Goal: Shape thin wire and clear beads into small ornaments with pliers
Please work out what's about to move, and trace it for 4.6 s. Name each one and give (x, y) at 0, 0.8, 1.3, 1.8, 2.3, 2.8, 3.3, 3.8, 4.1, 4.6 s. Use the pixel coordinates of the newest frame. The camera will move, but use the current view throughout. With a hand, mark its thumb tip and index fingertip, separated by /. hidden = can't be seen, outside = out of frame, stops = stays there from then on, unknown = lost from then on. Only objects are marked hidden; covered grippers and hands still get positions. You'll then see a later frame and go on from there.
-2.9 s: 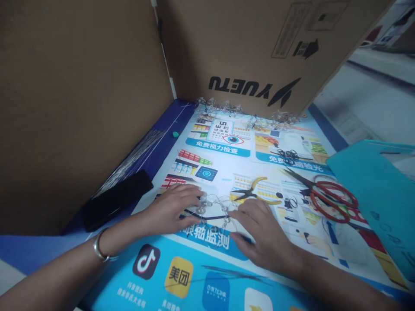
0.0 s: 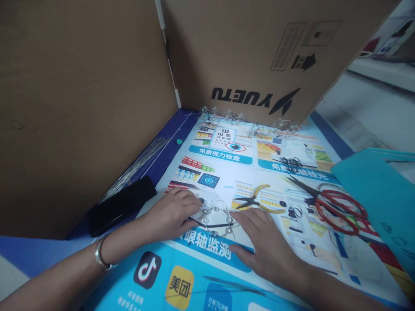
left hand: (198, 224)/(203, 213) (197, 222)/(203, 214) (200, 226)/(197, 219) (194, 223)/(197, 218) (192, 213)/(196, 212) (195, 209)/(198, 207) (195, 210)/(201, 203) (195, 210)/(195, 212) (191, 216)/(193, 217) (191, 222)/(190, 224)
right hand: (233, 242)/(230, 215) (241, 234)/(232, 220) (234, 254)/(228, 249) (237, 243)/(233, 246) (236, 244)/(232, 246) (235, 244)/(231, 245) (236, 243)/(232, 245) (237, 240)/(233, 244) (240, 235)/(234, 239) (243, 235)/(237, 236)

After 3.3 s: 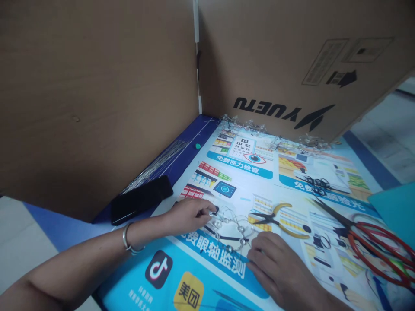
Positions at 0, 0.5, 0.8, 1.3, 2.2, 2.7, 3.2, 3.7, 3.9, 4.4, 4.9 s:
looped wire ornament with clear beads: (230, 230) (229, 230) (230, 232) (230, 240) (230, 241) (232, 241) (234, 242) (232, 244) (233, 247) (229, 246) (229, 245)
yellow-handled needle-nose pliers: (274, 219) (274, 219) (274, 219) (274, 219) (274, 219) (274, 219) (274, 219) (287, 225) (290, 232) (273, 257) (270, 260)
left hand: (209, 217)/(215, 211) (209, 217)/(209, 219) (204, 223)/(206, 224) (204, 229)/(203, 231) (213, 239)/(202, 239) (216, 239)/(209, 238) (220, 252)/(223, 248) (226, 277)/(234, 266) (223, 275)/(228, 266) (217, 293)/(226, 293) (218, 297)/(221, 292)
right hand: (251, 262)/(247, 263) (253, 259)/(248, 261) (256, 254)/(249, 256) (259, 254)/(252, 253) (263, 247)/(254, 242) (265, 242)/(257, 238) (280, 229)/(272, 211) (283, 225)/(283, 221) (287, 228)/(286, 228) (271, 262)/(265, 250) (286, 271)/(259, 255)

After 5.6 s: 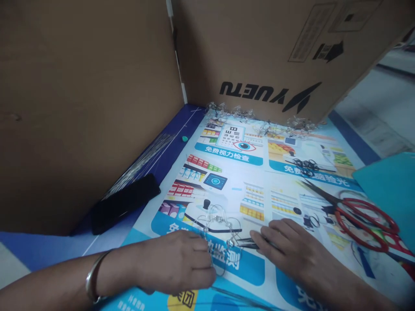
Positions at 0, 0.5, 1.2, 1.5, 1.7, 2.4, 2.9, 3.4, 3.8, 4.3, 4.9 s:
yellow-handled needle-nose pliers: (262, 243) (263, 240) (274, 227) (281, 233) (286, 229) (290, 223) (251, 215) (242, 213) (244, 215) (245, 215) (247, 217)
left hand: (206, 277)/(213, 277) (206, 267)/(208, 272) (207, 269)/(210, 269) (201, 249)/(210, 252) (201, 227)/(207, 228) (201, 226)/(207, 215) (195, 217)/(197, 219) (195, 218)/(195, 223) (196, 219)/(194, 225) (195, 220)/(194, 225) (191, 224)/(191, 228)
right hand: (270, 246)/(253, 239) (270, 245)/(248, 232) (279, 236)/(270, 224) (297, 248)/(278, 219) (302, 242)/(282, 223) (285, 230)/(285, 220) (254, 222)/(245, 213) (240, 217)/(239, 217) (241, 218)/(238, 216) stops

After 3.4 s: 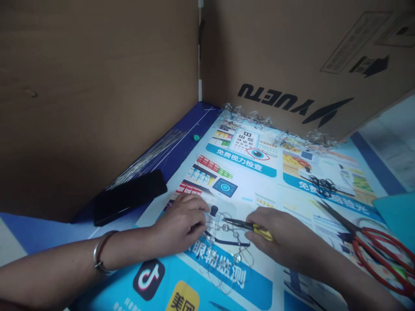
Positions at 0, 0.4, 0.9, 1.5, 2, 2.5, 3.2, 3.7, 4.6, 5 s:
looped wire ornament with clear beads: (226, 246) (226, 247) (226, 246) (225, 247) (224, 252) (225, 252) (226, 254) (227, 257) (230, 249) (230, 248)
yellow-handled needle-nose pliers: (255, 228) (257, 230) (258, 231) (259, 233) (259, 235) (268, 238) (266, 240) (272, 250) (261, 235) (285, 244)
left hand: (202, 224)/(201, 230) (203, 225)/(200, 232) (202, 226)/(201, 231) (197, 230)/(198, 235) (197, 229)/(199, 235) (198, 229)/(206, 228) (201, 237)/(219, 237) (201, 237)/(219, 238) (208, 243)/(219, 241) (208, 245)/(219, 241)
right hand: (250, 230)/(249, 230) (251, 232)/(246, 228) (250, 232)/(246, 229) (253, 235)/(247, 231) (255, 238)/(248, 234) (264, 242)/(260, 239) (260, 241)/(256, 241) (266, 251)/(264, 255) (255, 236)/(252, 230) (279, 248)/(275, 242)

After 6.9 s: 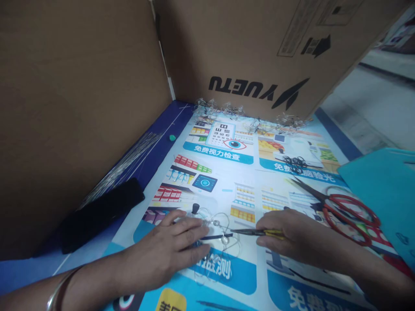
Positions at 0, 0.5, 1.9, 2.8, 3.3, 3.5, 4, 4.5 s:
yellow-handled needle-nose pliers: (265, 232) (264, 229) (273, 238) (271, 248) (271, 243) (272, 246) stops
left hand: (191, 252)/(212, 251) (192, 255)/(212, 257) (193, 262)/(210, 256) (188, 266)/(214, 265) (188, 264)/(214, 263) (191, 260)/(214, 258) (191, 305)/(203, 297) (196, 305)/(212, 291)
right hand: (260, 238)/(260, 239) (259, 234)/(257, 235) (268, 244)/(262, 236) (266, 253)/(264, 258) (267, 249)/(263, 252) (267, 251)/(261, 252) stops

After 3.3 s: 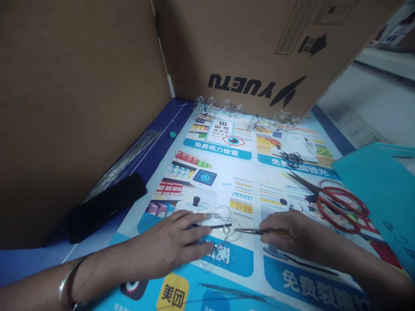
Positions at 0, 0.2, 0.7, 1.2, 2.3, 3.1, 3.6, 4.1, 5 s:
looped wire ornament with clear beads: (213, 234) (213, 235) (211, 237) (211, 237) (213, 234) (211, 227) stops
left hand: (191, 251)/(215, 249) (193, 248)/(214, 245) (194, 285)/(205, 279) (198, 286)/(213, 274) (190, 270)/(194, 271) (183, 264)/(207, 252) (173, 273)/(199, 258) unknown

